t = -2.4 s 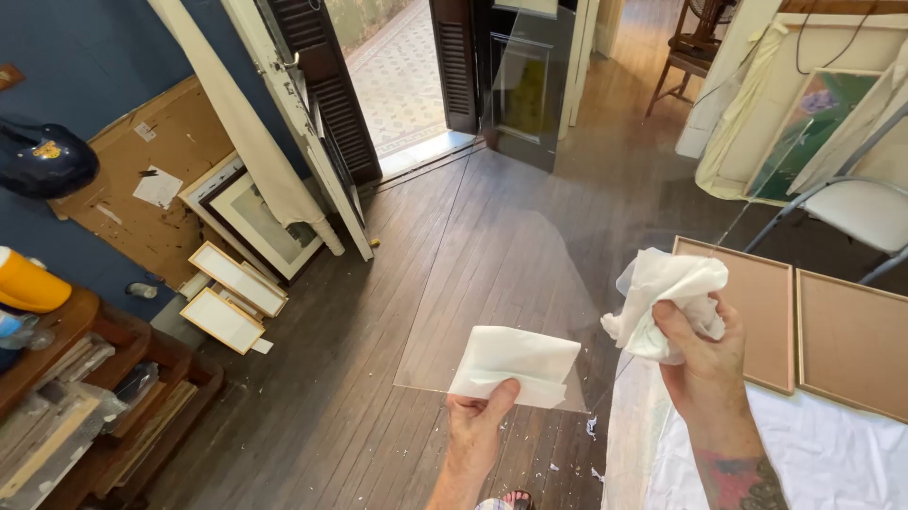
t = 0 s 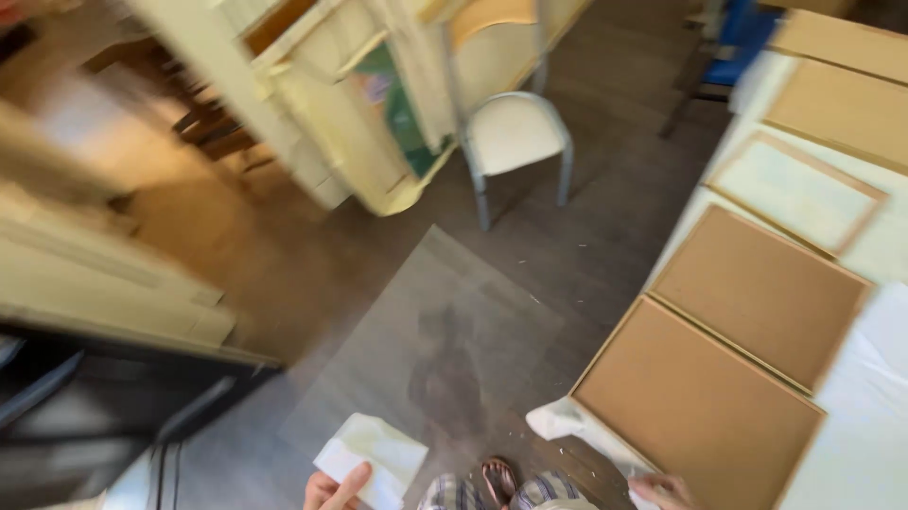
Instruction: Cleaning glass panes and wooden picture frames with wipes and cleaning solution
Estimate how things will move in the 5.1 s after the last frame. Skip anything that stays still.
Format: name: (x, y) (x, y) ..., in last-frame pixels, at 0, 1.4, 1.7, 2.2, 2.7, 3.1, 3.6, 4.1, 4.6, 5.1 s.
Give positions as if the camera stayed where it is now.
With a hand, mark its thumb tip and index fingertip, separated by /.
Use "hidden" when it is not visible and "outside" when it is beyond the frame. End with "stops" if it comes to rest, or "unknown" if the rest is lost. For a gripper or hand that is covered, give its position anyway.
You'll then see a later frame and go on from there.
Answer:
clear glass pane: (418, 375) (725, 65) (763, 43) (816, 60) (807, 72) (814, 72) (813, 77) (824, 84) (869, 73) outside
folded white paper towel: (372, 459) (673, 36) (725, 21) (776, 42) (783, 57) (794, 62) (794, 67) (805, 76) (861, 68) outside
crumpled white wipe: (589, 432) (829, 252) (890, 223) outside (906, 112) (900, 106) (896, 106) (885, 101) (899, 78) outside
small gold wooden picture frame: (794, 193) (841, 137) outside outside outside outside outside outside outside outside
left hand: (368, 464)/(369, 487) (677, 33)/(667, 41) (734, 13)/(713, 24) (783, 37)/(773, 51) (790, 53)/(780, 64) (800, 59)/(787, 66) (805, 65)/(788, 74) (816, 72)/(795, 80) (868, 68)/(839, 78) outside/(895, 82)
right hand: (632, 467)/(629, 473) (848, 229)/(850, 243) outside outside outside outside outside outside outside outside

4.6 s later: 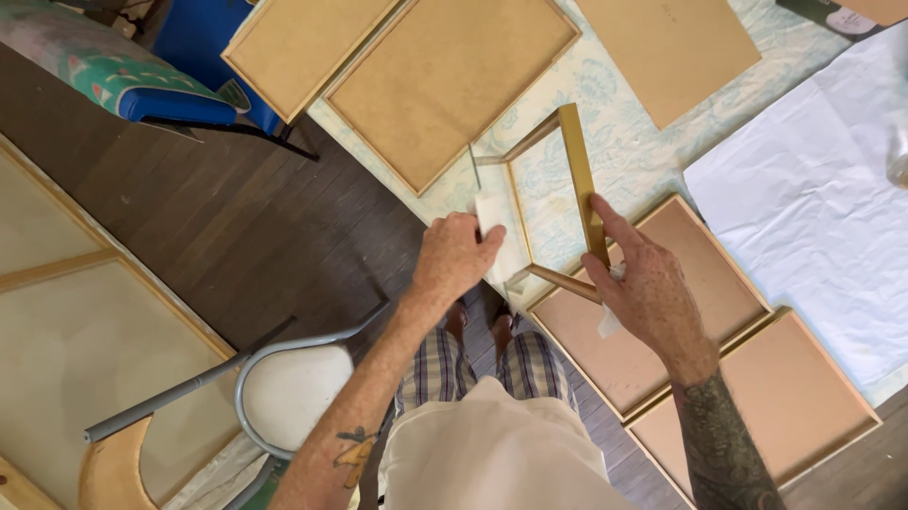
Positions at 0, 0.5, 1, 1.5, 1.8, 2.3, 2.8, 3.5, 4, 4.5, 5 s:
clear glass pane: (504, 224) (551, 211) (569, 208) (587, 196) (603, 194) (605, 190) (605, 189) (589, 188) (581, 201) (492, 231) (443, 235)
folded white paper towel: (491, 227) (568, 226) (608, 236) (577, 265) (465, 283) (478, 265) (494, 244) (505, 243) (540, 236) (477, 240) (402, 252)
crumpled white wipe: (610, 317) (649, 306) (686, 286) (691, 265) (741, 241) (745, 223) (737, 219) (709, 204) (699, 254) (539, 277) (535, 283)
small gold wooden picture frame: (556, 205) (569, 201) (578, 200) (588, 193) (606, 191) (605, 186) (604, 184) (588, 180) (585, 201) (505, 233) (502, 233)
left hand: (505, 235)/(491, 250) (567, 236)/(560, 244) (610, 244)/(602, 262) (569, 266)/(572, 264) (463, 284)/(462, 276) (474, 268)/(479, 267) (492, 245)/(498, 249) (497, 235)/(502, 235) (537, 231)/(540, 240) (470, 240)/(479, 227) (383, 253)/(398, 239)
right hand: (588, 261)/(595, 198) (600, 243)/(619, 197) (649, 226)/(646, 200) (666, 217)/(666, 192) (701, 200)/(700, 182) (710, 190)/(706, 176) (705, 186)/(707, 174) (682, 168)/(673, 179) (666, 216)/(665, 209) (495, 243)/(516, 224) (491, 250)/(512, 210)

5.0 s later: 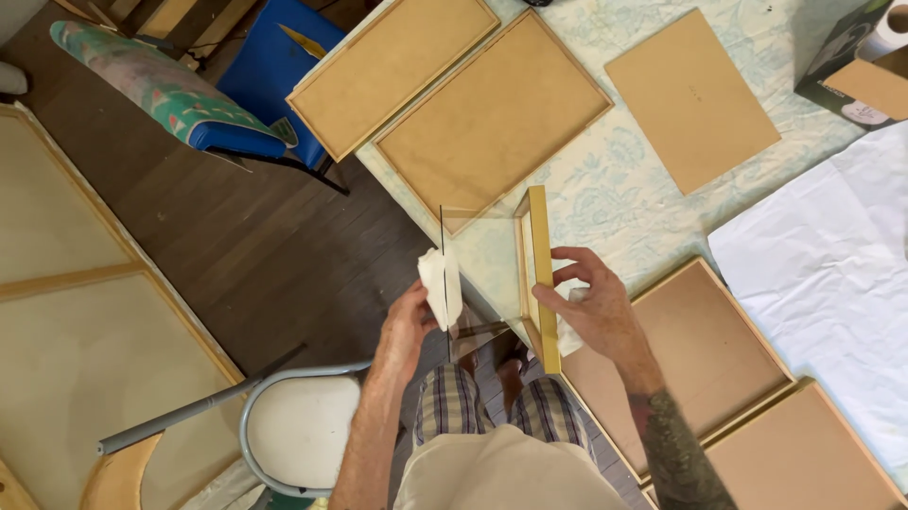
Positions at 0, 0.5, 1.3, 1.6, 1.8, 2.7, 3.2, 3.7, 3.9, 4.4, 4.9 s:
clear glass pane: (480, 275) (483, 274) (483, 270) (454, 285) (453, 284) (465, 318) (477, 332) (492, 343) (495, 343) (501, 344) (533, 345)
folded white paper towel: (440, 288) (440, 283) (448, 276) (388, 297) (387, 310) (410, 328) (416, 335) (420, 337) (421, 337) (420, 336) (439, 337)
crumpled white wipe: (570, 329) (588, 324) (617, 327) (702, 324) (737, 356) (709, 357) (679, 337) (680, 328) (676, 330) (651, 305) (645, 349)
small gold wooden picture frame: (538, 278) (550, 277) (578, 270) (625, 265) (653, 290) (642, 308) stops
left hand: (424, 287)/(436, 275) (431, 287)/(437, 271) (453, 283)/(449, 277) (385, 299)/(386, 299) (382, 311)/(381, 303) (402, 331)/(403, 325) (406, 339)/(409, 323) (409, 338)/(414, 327) (409, 339)/(416, 325) (408, 339)/(416, 324) (429, 335)/(437, 325)
right hand: (530, 293)/(551, 258) (552, 285)/(569, 249) (594, 275)/(604, 263) (697, 276)/(693, 275) (739, 316)/(729, 313) (726, 355)/(726, 336) (682, 340)/(683, 320) (680, 331)/(697, 320) (677, 330)/(690, 312) (674, 325)/(666, 293) (666, 348)/(658, 346)

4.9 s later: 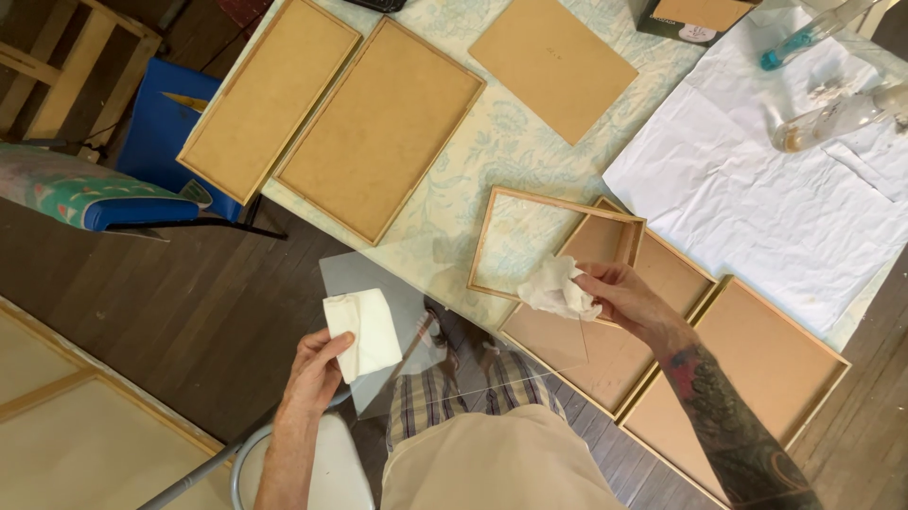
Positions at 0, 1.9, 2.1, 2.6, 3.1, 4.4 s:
clear glass pane: (454, 315) hidden hidden (574, 228) (529, 222) (512, 217)
folded white paper towel: (363, 333) (563, 223) (495, 139) (376, 226) stops
crumpled white wipe: (558, 288) hidden (865, 411) (649, 235) (577, 211) (552, 210)
small gold wooden picture frame: (556, 256) (484, 232) (470, 198) (424, 222) (407, 216) (402, 219)
left hand: (352, 333)/(358, 323) (560, 207)/(553, 206) (481, 154)/(470, 152) (381, 238)/(374, 236) stops

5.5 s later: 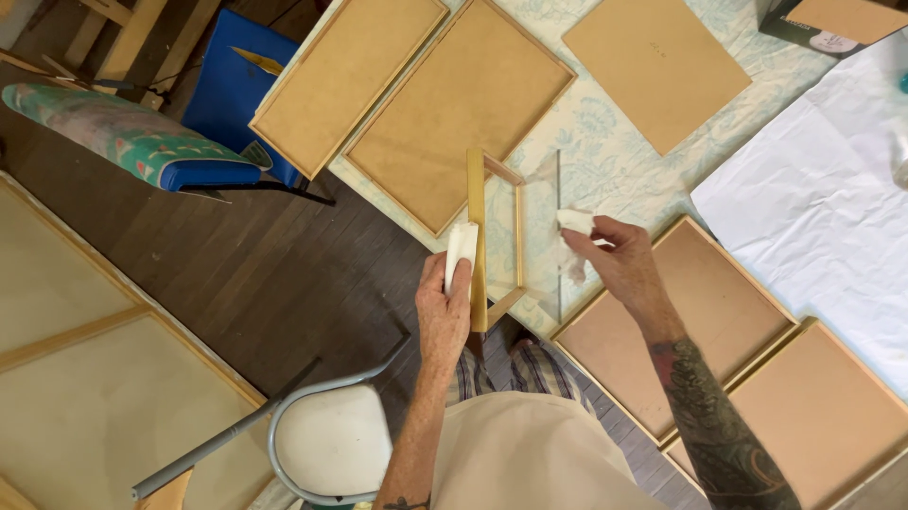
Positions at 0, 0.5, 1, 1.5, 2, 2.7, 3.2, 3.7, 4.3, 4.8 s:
clear glass pane: (536, 237) (489, 237) (460, 230) (464, 232) (508, 213) (551, 195) (556, 183) (556, 183) (556, 183) hidden
folded white paper towel: (461, 255) (426, 259) (378, 258) (382, 269) (431, 270) (498, 294) (433, 368) (447, 386) (430, 377) (394, 372)
crumpled white wipe: (575, 238) (579, 279) (543, 269) (531, 262) (581, 243) (611, 193) (669, 148) (731, 100) (657, 344) (550, 331)
small gold wooden picture frame: (497, 238) (482, 239) (455, 238) (455, 245) (502, 235) (549, 218) (548, 225) stops
small tan backing board: (655, 65) (655, 65) (655, 65) (655, 65) (655, 65) (655, 65) (655, 65) (660, 90) (626, 228) (544, 232)
left hand: (465, 260)/(470, 256) (429, 263)/(434, 270) (377, 259)/(381, 267) (381, 267)/(382, 264) (438, 272)/(443, 274) (501, 291)/(501, 292) (426, 360)/(431, 367) (447, 371)/(445, 375) (422, 363)/(423, 357) (391, 348)/(411, 360)
right hand: (562, 234)/(574, 240) (570, 271)/(576, 273) (548, 256)/(537, 240) (533, 245)/(527, 236) (577, 226)/(569, 214) (610, 166)/(606, 163) (683, 110)/(737, 74) (701, 108)/(754, 83) (647, 326)/(652, 314) (546, 307)/(552, 304)

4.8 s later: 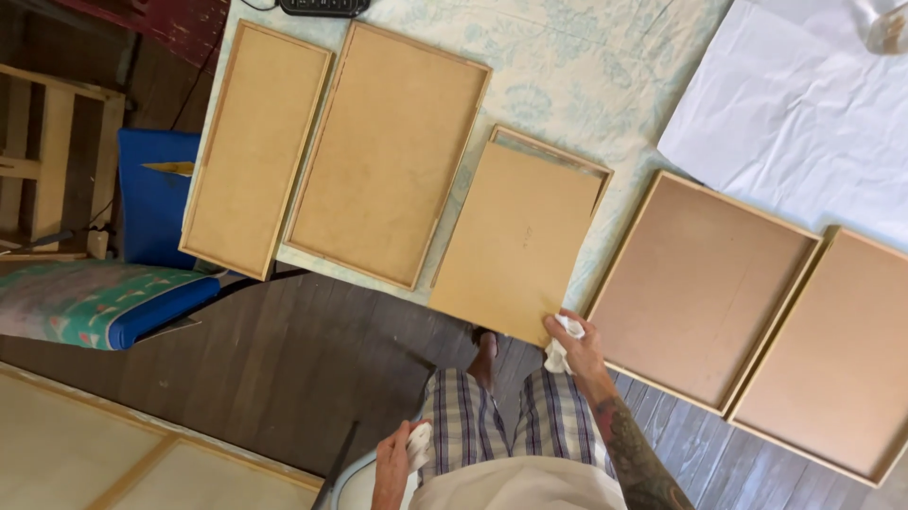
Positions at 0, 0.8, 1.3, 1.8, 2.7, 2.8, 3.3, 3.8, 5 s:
folded white paper towel: (418, 445) (411, 447) (413, 442) (464, 387) (606, 393) (600, 389) (652, 399) (654, 458) (810, 439)
crumpled white wipe: (562, 343) (558, 329) (569, 351) (575, 428) (779, 451) (769, 444) (760, 438) (831, 443) hidden
large gold wooden picture frame: (702, 290) (702, 290) (702, 290) (702, 290) (702, 290) (698, 298) (693, 290) (692, 353) (759, 347)
large brown backing board: (702, 290) (702, 290) (702, 290) (702, 290) (702, 290) (697, 298) (693, 290) (691, 353) (847, 267)
left hand: (406, 422)/(432, 424) (401, 423)/(424, 424) (400, 415)/(427, 419) (465, 396)/(469, 370) (602, 375)/(602, 383) (608, 377)/(598, 376) (658, 379)/(634, 380) (649, 431)/(636, 432) (815, 393)/(778, 379)
right hand: (548, 322)/(554, 311) (546, 306)/(559, 300) (554, 335)/(558, 323) (574, 421)/(570, 403) (755, 438)/(749, 440) (744, 434)/(745, 426) (742, 437)/(733, 424) (823, 435)/(805, 426) outside

